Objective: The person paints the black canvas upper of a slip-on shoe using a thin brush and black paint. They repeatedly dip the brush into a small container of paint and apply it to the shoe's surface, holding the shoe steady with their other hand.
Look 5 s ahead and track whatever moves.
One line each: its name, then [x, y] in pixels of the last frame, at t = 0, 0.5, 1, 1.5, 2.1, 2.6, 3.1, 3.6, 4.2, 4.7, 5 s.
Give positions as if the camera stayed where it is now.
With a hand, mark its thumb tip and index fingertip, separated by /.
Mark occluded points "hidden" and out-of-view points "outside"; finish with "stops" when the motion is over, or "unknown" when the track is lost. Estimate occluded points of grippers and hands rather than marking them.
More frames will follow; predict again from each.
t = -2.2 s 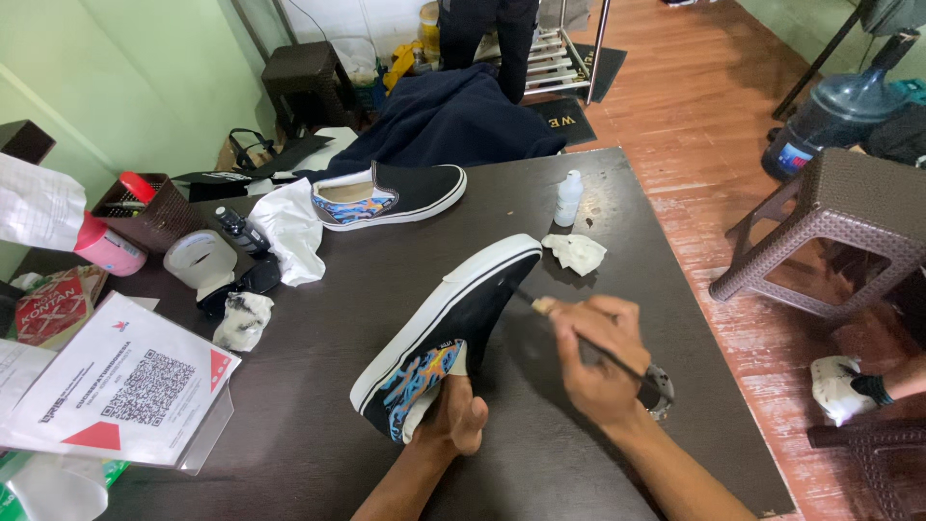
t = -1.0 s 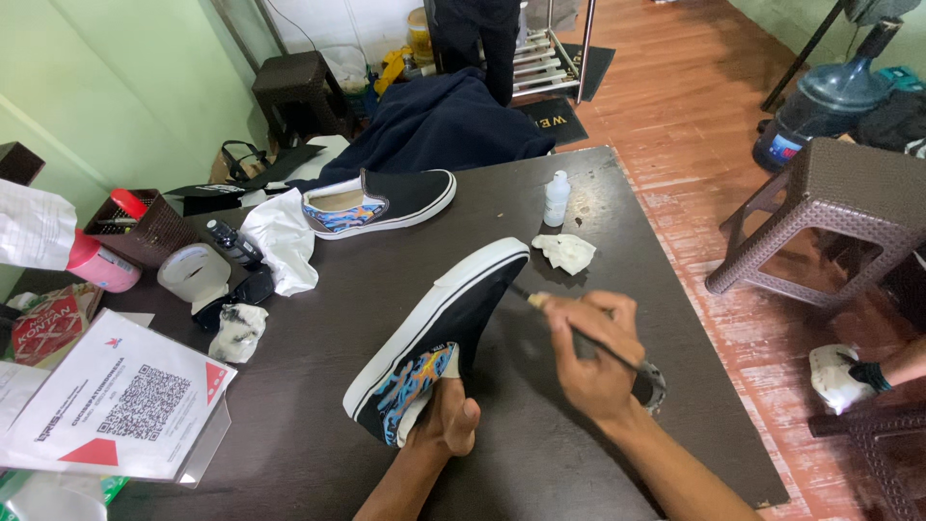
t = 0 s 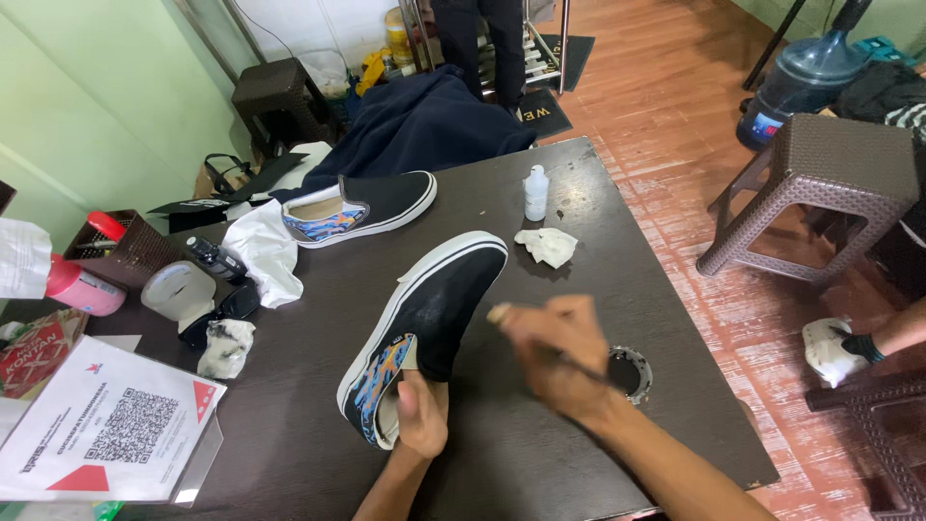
thin black paintbrush: [550, 350] [535, 351] [518, 352] [522, 386] [534, 362] [539, 352] [637, 286] [701, 417] [682, 412] [720, 403] [761, 364]
left hand: [401, 383]/[416, 310] [390, 384]/[403, 305] [392, 380]/[407, 309] [400, 381]/[414, 307] [386, 390]/[417, 316] [382, 390]/[415, 306] [349, 357]/[406, 309] [418, 385]/[396, 332] [447, 396]/[418, 314] [456, 398]/[431, 321] [416, 393]/[421, 310]
right hand: [516, 328]/[503, 324] [494, 345]/[487, 343] [487, 351]/[480, 342] [482, 374]/[479, 370] [497, 353]/[491, 349] [499, 337]/[492, 331] [611, 265]/[610, 268] [662, 401]/[656, 395] [652, 392]/[644, 389] [697, 388]/[684, 380] [738, 357]/[732, 348]

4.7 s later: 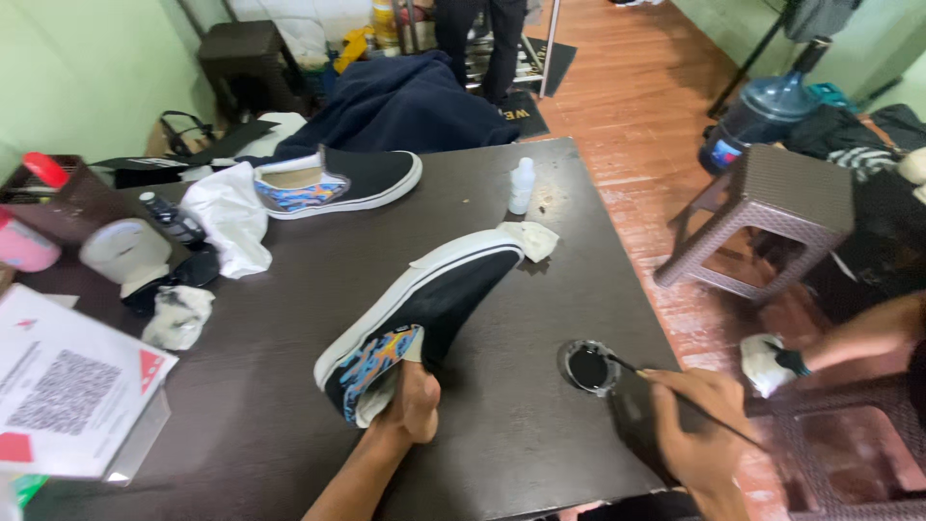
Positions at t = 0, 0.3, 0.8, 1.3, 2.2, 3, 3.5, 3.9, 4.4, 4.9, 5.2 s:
black slip-on shoe with blue flame pattern: [415, 320] [413, 317] [413, 275] [417, 152] [409, 211] [423, 209] [431, 204] [430, 203] [434, 207] [426, 205] [423, 203]
thin black paintbrush: [683, 399] [722, 365] [630, 284] [616, 175] [597, 197] [609, 195] [576, 225] [592, 219] [607, 207] [605, 215] [591, 216]
left hand: [434, 381]/[411, 302] [396, 372]/[404, 289] [315, 312]/[386, 263] [301, 194]/[383, 116] [332, 279]/[358, 229] [349, 274]/[375, 231] [356, 264]/[390, 306] [356, 254]/[389, 260] [381, 267]/[396, 243] [377, 273]/[383, 206] [370, 273]/[382, 233]
right hand: [662, 384]/[651, 377] [702, 357]/[697, 349] [601, 276]/[589, 275] [569, 153]/[552, 157] [537, 187]/[520, 186] [549, 180]/[530, 177] [511, 230]/[493, 220] [530, 213]/[516, 191] [562, 180]/[552, 173] [550, 184]/[534, 185] [546, 199]/[527, 197]

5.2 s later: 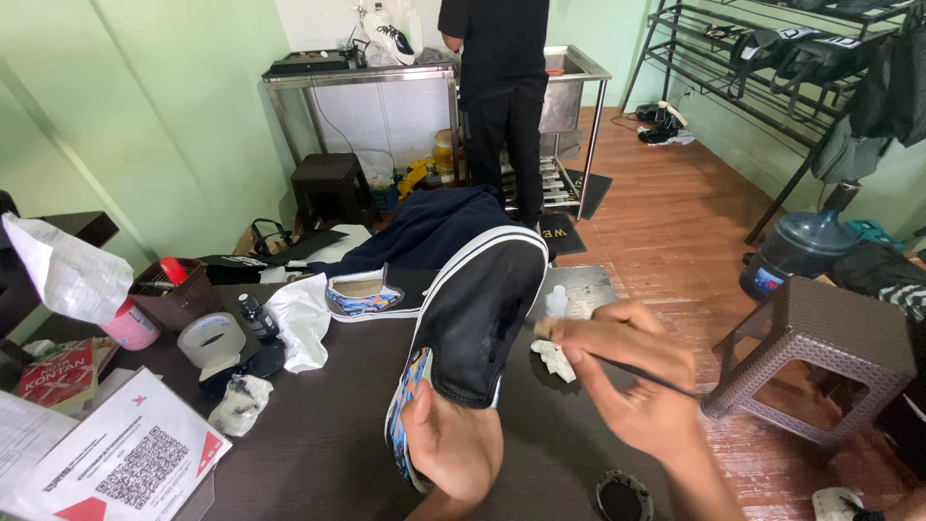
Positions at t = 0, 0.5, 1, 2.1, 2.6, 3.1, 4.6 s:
black slip-on shoe with blue flame pattern: [472, 330] [468, 325] [463, 318] [462, 316] [466, 318] [483, 327] [493, 335]
thin black paintbrush: [608, 359] [622, 358] [620, 337] [589, 398] [604, 382] [609, 377] [616, 376]
left hand: [422, 386]/[436, 352] [406, 367]/[426, 356] [393, 362]/[426, 315] [392, 365]/[421, 315] [397, 364]/[429, 312] [412, 360]/[448, 302] [434, 374]/[432, 415]
right hand: [571, 342]/[556, 338] [568, 346]/[562, 353] [583, 318]/[575, 306] [532, 401]/[523, 388] [554, 381]/[541, 376] [559, 390]/[544, 389] [557, 370]/[546, 381]

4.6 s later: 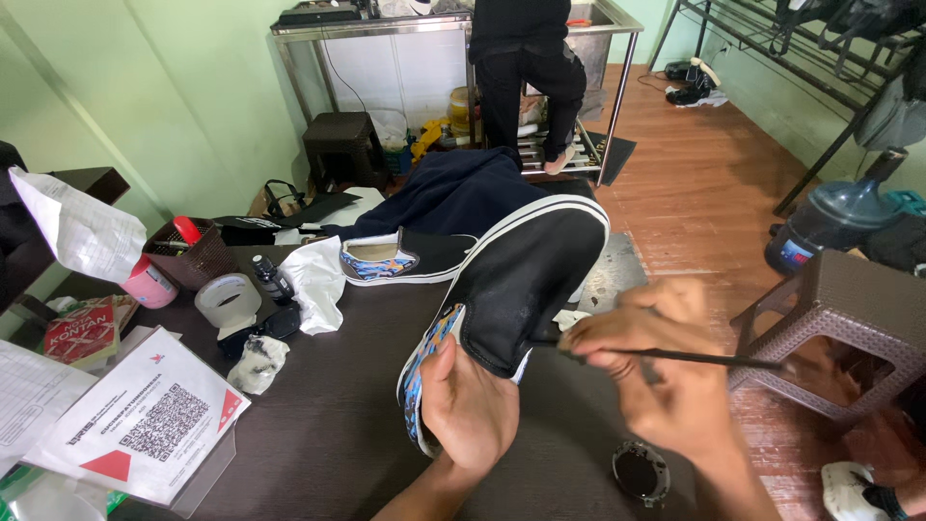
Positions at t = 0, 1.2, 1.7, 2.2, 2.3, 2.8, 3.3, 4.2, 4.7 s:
black slip-on shoe with blue flame pattern: [514, 304] [503, 292] [518, 298] [505, 293] [505, 292] [500, 293] [497, 292] [489, 283] [531, 310]
thin black paintbrush: [654, 353] [689, 358] [707, 371] [684, 357] [720, 340] [697, 362] [658, 375] [732, 511] [737, 520]
left hand: [452, 342]/[450, 383] [401, 330]/[466, 275] [413, 336]/[471, 290] [411, 336]/[465, 287] [409, 340]/[457, 303] [407, 349]/[454, 291] [407, 346]/[452, 284] [373, 334]/[424, 271] [427, 351]/[487, 298]
right hand: [589, 345]/[576, 355] [646, 321]/[630, 307] [645, 323]/[627, 317] [605, 350]/[600, 340] [640, 309]/[627, 297] [633, 318]/[615, 317] [590, 376]/[574, 362] [684, 487]/[676, 483] [696, 491]/[686, 491]

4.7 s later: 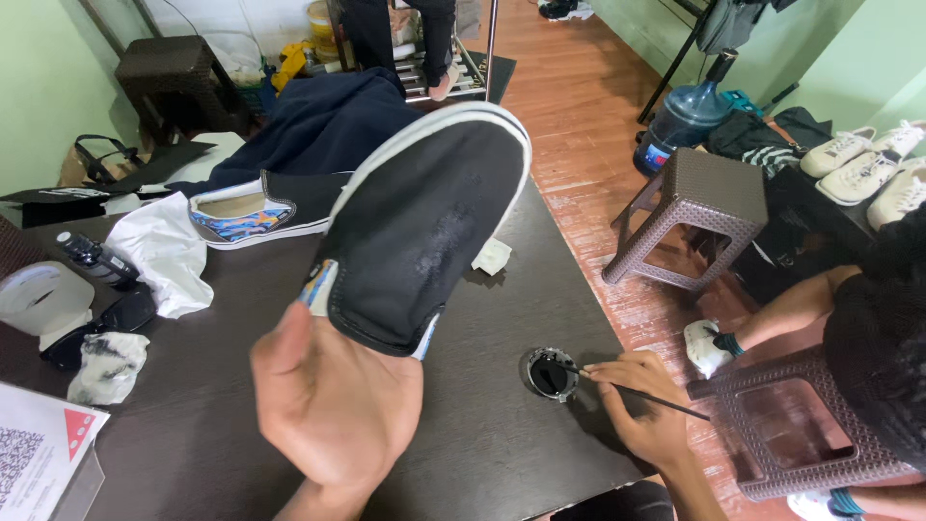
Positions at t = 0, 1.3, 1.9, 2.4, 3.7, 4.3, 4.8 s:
black slip-on shoe with blue flame pattern: [417, 236] [428, 248] [412, 229] [411, 233] [418, 237] [407, 237] [393, 223]
thin black paintbrush: [634, 392] [706, 248] [585, 234] [573, 259] [560, 263] [553, 281] [548, 291]
left hand: [293, 308]/[362, 230] [306, 261]/[405, 199] [289, 236]/[394, 185] [298, 257]/[338, 329] [316, 262]/[351, 333] [307, 264]/[344, 334] [261, 251]/[310, 321]
right hand: [600, 377]/[591, 380] [710, 256]/[693, 247] [530, 227]/[524, 234] [500, 251]/[490, 253] [494, 248]/[480, 255] [480, 265]/[466, 276] [465, 284]/[452, 297]

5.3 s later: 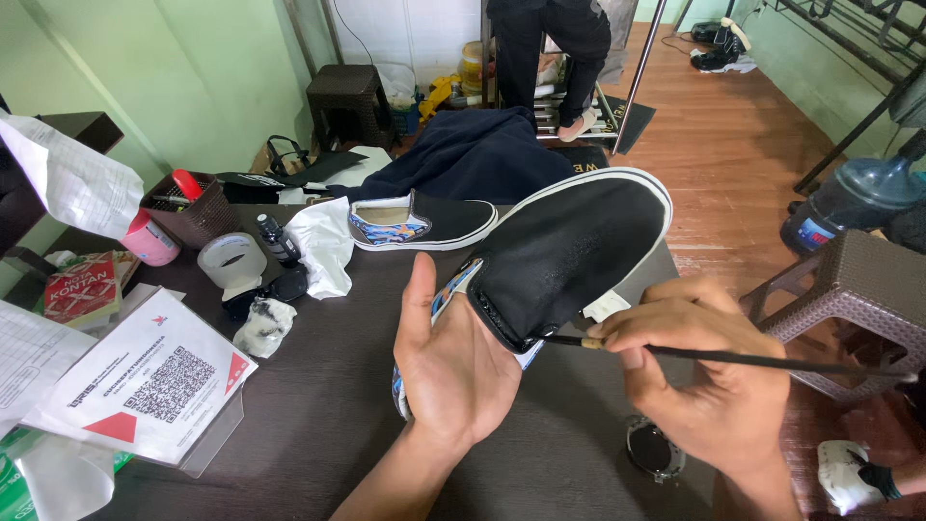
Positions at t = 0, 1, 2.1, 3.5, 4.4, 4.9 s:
black slip-on shoe with blue flame pattern: [550, 275] [544, 279] [525, 277] [542, 247] [543, 264] [538, 259]
thin black paintbrush: [716, 356] [682, 354] [759, 345] [658, 368] [681, 347] [675, 347]
left hand: [427, 254]/[526, 218] [446, 276]/[556, 277] [425, 302]/[484, 317] [404, 279]/[509, 219] [450, 276]/[516, 271] [437, 269]/[519, 227]
right hand: [623, 332]/[613, 347] [636, 323]/[627, 323] [686, 285]/[669, 291] [593, 339]/[583, 343] [597, 320]/[584, 324] [598, 326]/[586, 332]

